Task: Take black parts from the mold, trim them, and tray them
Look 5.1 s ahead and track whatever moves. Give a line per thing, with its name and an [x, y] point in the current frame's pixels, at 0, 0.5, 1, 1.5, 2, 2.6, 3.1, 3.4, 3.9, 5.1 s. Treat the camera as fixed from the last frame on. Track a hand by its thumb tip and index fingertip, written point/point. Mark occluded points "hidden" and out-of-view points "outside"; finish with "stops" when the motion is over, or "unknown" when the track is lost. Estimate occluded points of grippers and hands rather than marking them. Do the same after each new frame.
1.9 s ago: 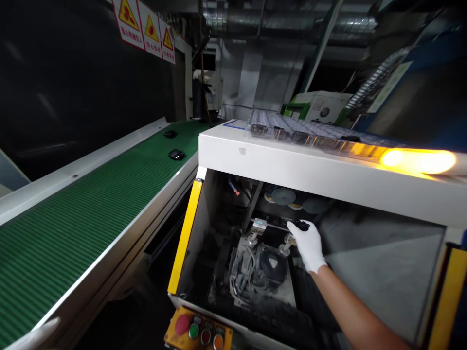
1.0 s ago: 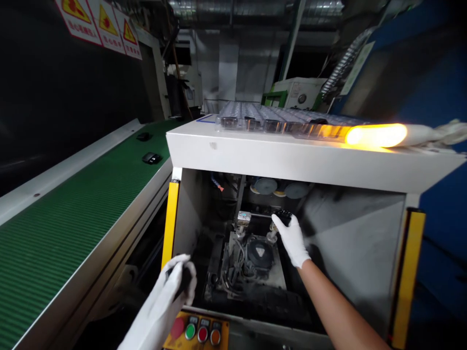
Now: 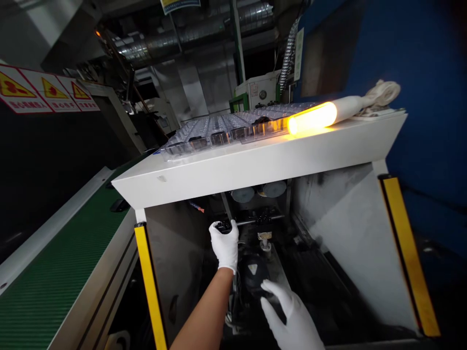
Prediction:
left hand: [232, 220]/[221, 223] [220, 228]/[224, 222] [223, 229]/[227, 223] [222, 230]/[225, 226] [220, 233]/[223, 227] [256, 225]/[258, 217] [262, 222]/[260, 217] [263, 222]/[261, 217] [261, 225]/[260, 219] unknown
right hand: [265, 302]/[261, 284] [233, 229]/[230, 224] [232, 229]/[230, 227] [233, 230]/[231, 228] [235, 232]/[233, 230] [273, 222]/[269, 218] [271, 221]/[269, 217] [272, 221]/[269, 218] [273, 222]/[270, 218] outside

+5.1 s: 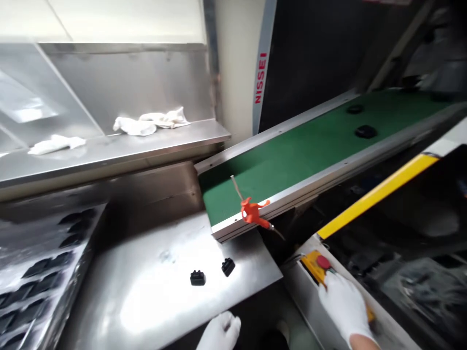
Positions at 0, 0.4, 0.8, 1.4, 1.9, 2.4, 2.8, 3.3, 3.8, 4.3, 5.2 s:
black plastic molded part: [198, 278] [198, 278] [197, 278] [188, 306] [190, 336] [190, 344] [193, 343] outside outside outside [195, 349]
black plastic molded part: [228, 266] [228, 266] [228, 266] [224, 273] [209, 318] [210, 328] [211, 329] [196, 339] [200, 343] [207, 338] [220, 331]
left hand: [242, 317]/[231, 334] [191, 293]/[186, 277] [201, 283]/[197, 280] [195, 303]/[192, 300] [179, 305]/[199, 315] [180, 313]/[206, 324] [183, 313]/[206, 316] [179, 313]/[206, 343] [179, 323]/outside [180, 326]/[213, 346] [186, 335]/[198, 325]
right hand: [321, 284]/[320, 285] [278, 280]/[275, 273] [234, 271]/[234, 253] [221, 279]/[226, 273] [211, 309]/[211, 317] [214, 314]/[217, 322] [205, 339]/[217, 312] [211, 341]/[207, 332] [213, 349]/[208, 331] unknown

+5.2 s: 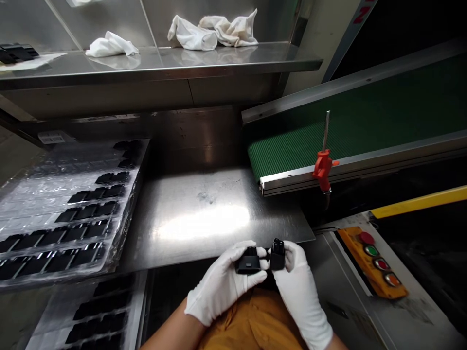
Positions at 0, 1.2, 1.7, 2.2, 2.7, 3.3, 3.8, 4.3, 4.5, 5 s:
black plastic molded part: [248, 262] [246, 264] [238, 257] [236, 251] [238, 251] [241, 249] [237, 262] [238, 280] stops
black plastic molded part: [277, 255] [278, 256] [260, 258] [258, 254] [261, 221] stops
orange air blow gun: [323, 166] [323, 166] [323, 166] [323, 166] [323, 166] [323, 166] [336, 164] [291, 287] [277, 285] [273, 280]
left hand: [245, 249]/[255, 246] [266, 285]/[243, 235] [263, 265]/[243, 232] [255, 262]/[248, 231] [243, 250]/[245, 241] [238, 243]/[251, 244] [248, 278]/[249, 255] [234, 292]/[242, 281] [234, 295]/[243, 285] [232, 293]/[239, 285]
right hand: [270, 256]/[278, 244] [269, 259]/[282, 245] [276, 266]/[272, 250] [269, 262]/[266, 248] [265, 228]/[267, 224] [313, 200]/[341, 185] [325, 175]/[321, 162] [308, 297]/[302, 292] [294, 291]/[289, 285] [289, 288]/[284, 281]

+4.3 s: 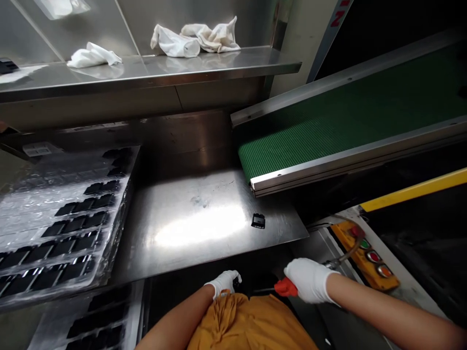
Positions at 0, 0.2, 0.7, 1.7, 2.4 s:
black plastic molded part: [236, 283] [238, 285] [235, 284] [228, 274] [224, 277]
orange air blow gun: [286, 287] [273, 286] [268, 281] [265, 272] [260, 274]
left hand: [232, 296]/[240, 284] [232, 299]/[242, 288] [230, 297]/[237, 288] [235, 286]/[234, 273] [232, 268]/[228, 272]
right hand: [303, 296]/[298, 291] [290, 291]/[285, 285] [285, 288]/[281, 281] [279, 280]/[276, 276] [276, 283]/[274, 278]

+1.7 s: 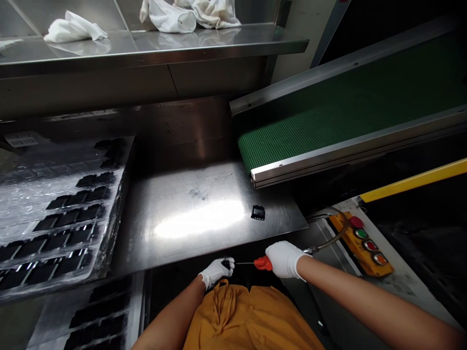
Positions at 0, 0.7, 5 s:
left hand: [234, 276]/[233, 263] [230, 259]/[227, 263] unknown

